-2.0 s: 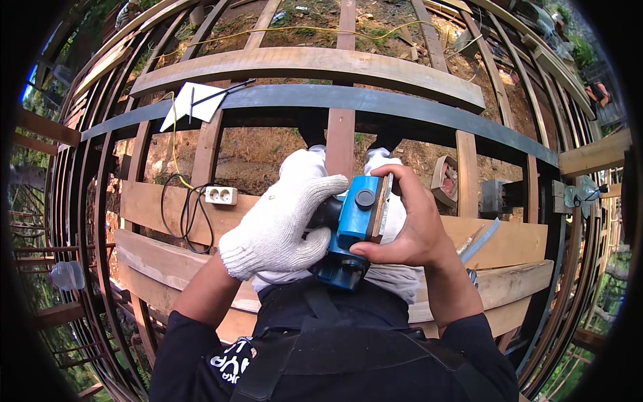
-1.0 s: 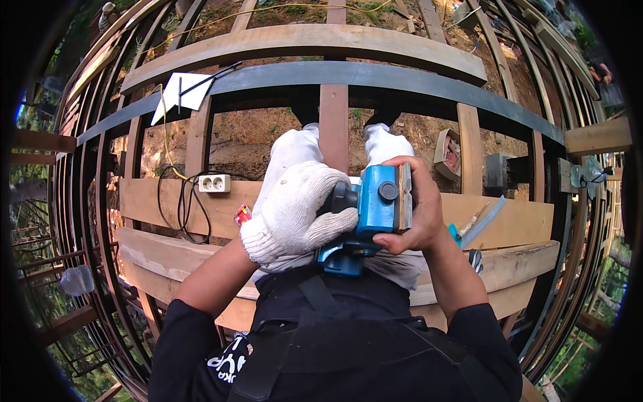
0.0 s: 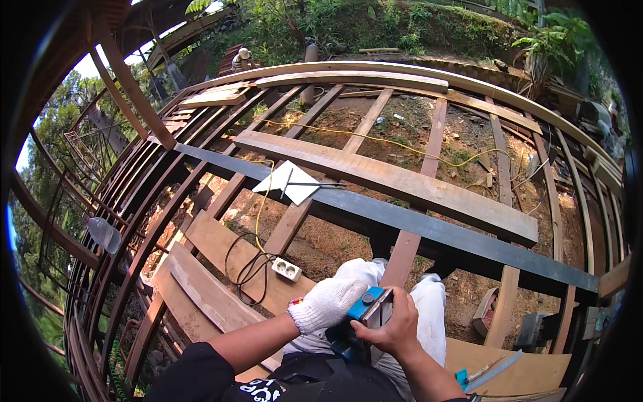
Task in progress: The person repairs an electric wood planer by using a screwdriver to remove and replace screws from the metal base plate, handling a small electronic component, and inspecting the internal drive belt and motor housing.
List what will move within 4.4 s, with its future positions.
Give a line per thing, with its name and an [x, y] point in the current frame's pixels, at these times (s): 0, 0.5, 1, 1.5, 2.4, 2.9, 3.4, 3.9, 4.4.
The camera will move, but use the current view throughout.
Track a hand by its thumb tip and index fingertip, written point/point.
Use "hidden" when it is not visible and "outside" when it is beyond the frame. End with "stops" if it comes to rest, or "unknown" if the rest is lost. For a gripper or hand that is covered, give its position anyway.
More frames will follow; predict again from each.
blue electric planer: [360, 324] [341, 328] [358, 323] [367, 324] [376, 324] [374, 326] [379, 326] stops
metal front base plate with cylindrical post: [379, 309] [355, 320] [379, 311] [390, 309] [414, 304] [411, 306] [412, 315] [411, 317] [418, 309]
left hand: [356, 303]/[360, 292] [347, 302]/[346, 302] [362, 297]/[368, 289] [368, 300]/[369, 293] [380, 296]/[373, 293] [383, 298]/[376, 296] [383, 303]/[379, 304] [384, 300]/[378, 304] [385, 300]/[383, 296]
right hand: [353, 324]/[383, 293] [335, 337]/[365, 302] [355, 329]/[387, 291] [363, 327]/[395, 291] [380, 324]/[411, 290] [381, 326]/[412, 291] [379, 335]/[412, 297] [379, 335]/[413, 296] [387, 332]/[418, 290]

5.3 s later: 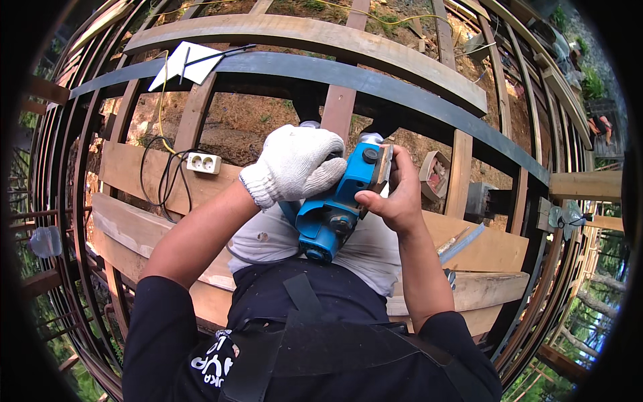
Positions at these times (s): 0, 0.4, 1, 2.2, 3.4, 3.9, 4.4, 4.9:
blue electric planer: [338, 203] [339, 204] [334, 197] [292, 173] [243, 143] [240, 146] [271, 161] [307, 189]
metal front base plate with cylindrical post: [383, 169] [389, 170] [374, 157] [274, 118] [243, 113] [240, 114] [241, 107] [318, 137]
left hand: [337, 165]/[336, 153] [336, 173]/[338, 155] [329, 154]/[339, 145] [246, 122]/[281, 119] [235, 124]/[265, 109] [234, 125]/[261, 108] [234, 122]/[267, 109] [266, 140]/[287, 135]
right hand: [355, 197]/[376, 149] [356, 201]/[379, 150] [350, 180]/[370, 143] [336, 210]/[335, 182] [240, 163]/[269, 116] [236, 163]/[262, 113] [288, 231]/[311, 154] [329, 256]/[353, 200]

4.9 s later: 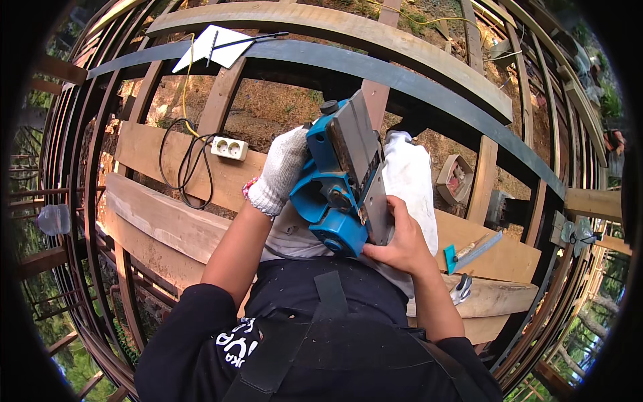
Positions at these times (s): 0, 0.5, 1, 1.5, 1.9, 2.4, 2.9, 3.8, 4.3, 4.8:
blue electric planer: [342, 183] [352, 211] [357, 210] [357, 211] [361, 215] [372, 217] [380, 223] [373, 217] stops
metal front base plate with cylindrical post: [356, 131] [385, 194] [389, 184] [391, 187] [397, 195] [411, 200] [415, 209] [410, 192] [409, 192] [416, 196]
black depth adjustment knob: hidden [324, 185] [332, 179] [334, 175] [342, 181] [350, 187] [359, 194] [357, 176] hidden hidden
left hand: [303, 129]/[324, 126] [339, 208]/[344, 161] [340, 199]/[343, 165] [341, 187]/[345, 165] [340, 189]/[354, 177] [358, 192]/[357, 183] [359, 217]/[366, 182] [361, 192]/[361, 175] [360, 200]/[367, 174] [367, 190]/[361, 184]
right hand: [358, 253]/[385, 197] [363, 251]/[392, 158] [359, 230]/[383, 158] [362, 232]/[388, 160] [364, 237]/[393, 168] [376, 239]/[406, 171] [380, 248]/[411, 180] [372, 235]/[400, 175] [374, 234]/[404, 178] [376, 239]/[407, 177]

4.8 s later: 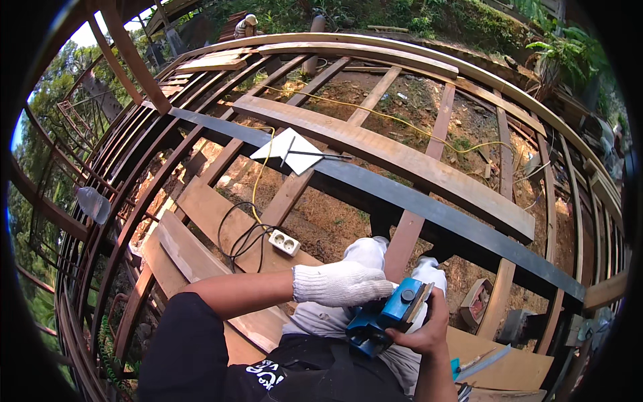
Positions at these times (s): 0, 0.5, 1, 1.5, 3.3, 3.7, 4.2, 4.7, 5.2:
metal front base plate with cylindrical post: [420, 304] [415, 307] [407, 308] [417, 308] [436, 303] [429, 301] [432, 302] [422, 303] [423, 305]
left hand: [385, 295]/[382, 292] [381, 290]/[375, 294] [374, 294]/[382, 294] [385, 295]/[384, 293] [391, 302]/[397, 287] [389, 299]/[391, 283] [392, 298]/[394, 287] [391, 293]/[396, 278] [391, 294]/[397, 281]
right hand: [385, 331]/[416, 290] [385, 333]/[417, 288] [381, 335]/[414, 288] [387, 335]/[419, 289] [397, 333]/[438, 281] [393, 332]/[425, 282] [396, 333]/[432, 284] [392, 328]/[423, 284] [391, 332]/[423, 286]

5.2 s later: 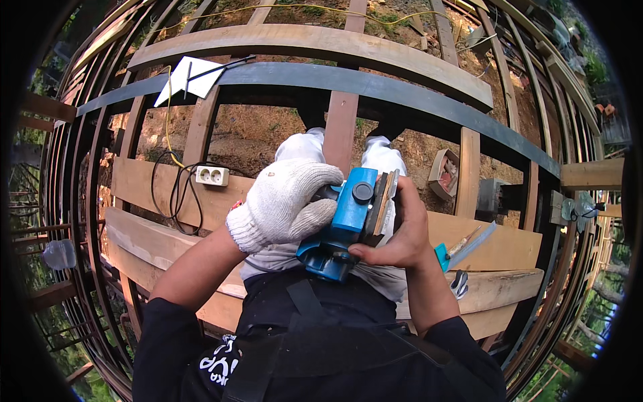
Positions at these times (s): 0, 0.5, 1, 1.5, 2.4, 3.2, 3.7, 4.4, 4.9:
blue electric planer: [344, 225] [351, 221] [344, 220] [343, 222] [329, 241] [333, 228] [332, 225] stops
metal front base plate with cylindrical post: [383, 205] [399, 195] [378, 194] [367, 195] [364, 218] [369, 199] [369, 193] stops
black depth adjustment knob: [327, 194] [332, 190] [324, 187] [311, 187] [306, 209] hidden hidden [310, 181] hidden
left hand: [333, 201]/[337, 181] [343, 196]/[343, 170] [331, 202]/[337, 172] [321, 203]/[327, 175] [312, 224]/[318, 191] [320, 195]/[327, 179] [322, 192]/[332, 170] [323, 197]/[330, 159] [318, 182]/[331, 171]
right hand: [351, 250]/[376, 180] [363, 241]/[384, 170] [354, 236]/[375, 172] [345, 237]/[372, 176] [334, 256]/[360, 195] [339, 239]/[365, 178] [340, 234]/[366, 175] stops

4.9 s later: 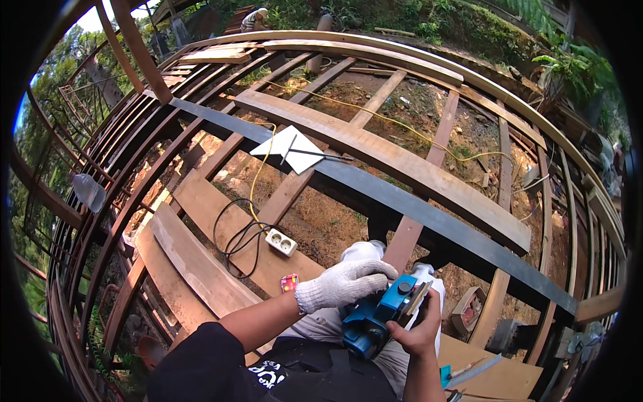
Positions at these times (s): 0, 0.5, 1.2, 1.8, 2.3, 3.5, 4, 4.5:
metal front base plate with cylindrical post: [415, 300] [419, 306] [433, 295] [432, 296] [414, 299] [423, 300] [431, 294] [446, 286]
black depth adjustment knob: hidden hidden hidden hidden hidden [366, 271] [333, 252] [214, 289]
left hand: [383, 285]/[392, 280] [374, 281]/[390, 274] [371, 266]/[382, 265] [369, 265]/[380, 262] [369, 273]/[380, 259] [364, 250]/[377, 258] [323, 234]/[346, 245] [205, 286]/[210, 292]
right hand: [386, 325]/[416, 290] [395, 328]/[421, 286] [423, 314]/[421, 277] [418, 315]/[423, 276] [393, 320]/[417, 279] [396, 324]/[423, 278] [406, 318]/[430, 274] [429, 306]/[444, 270]

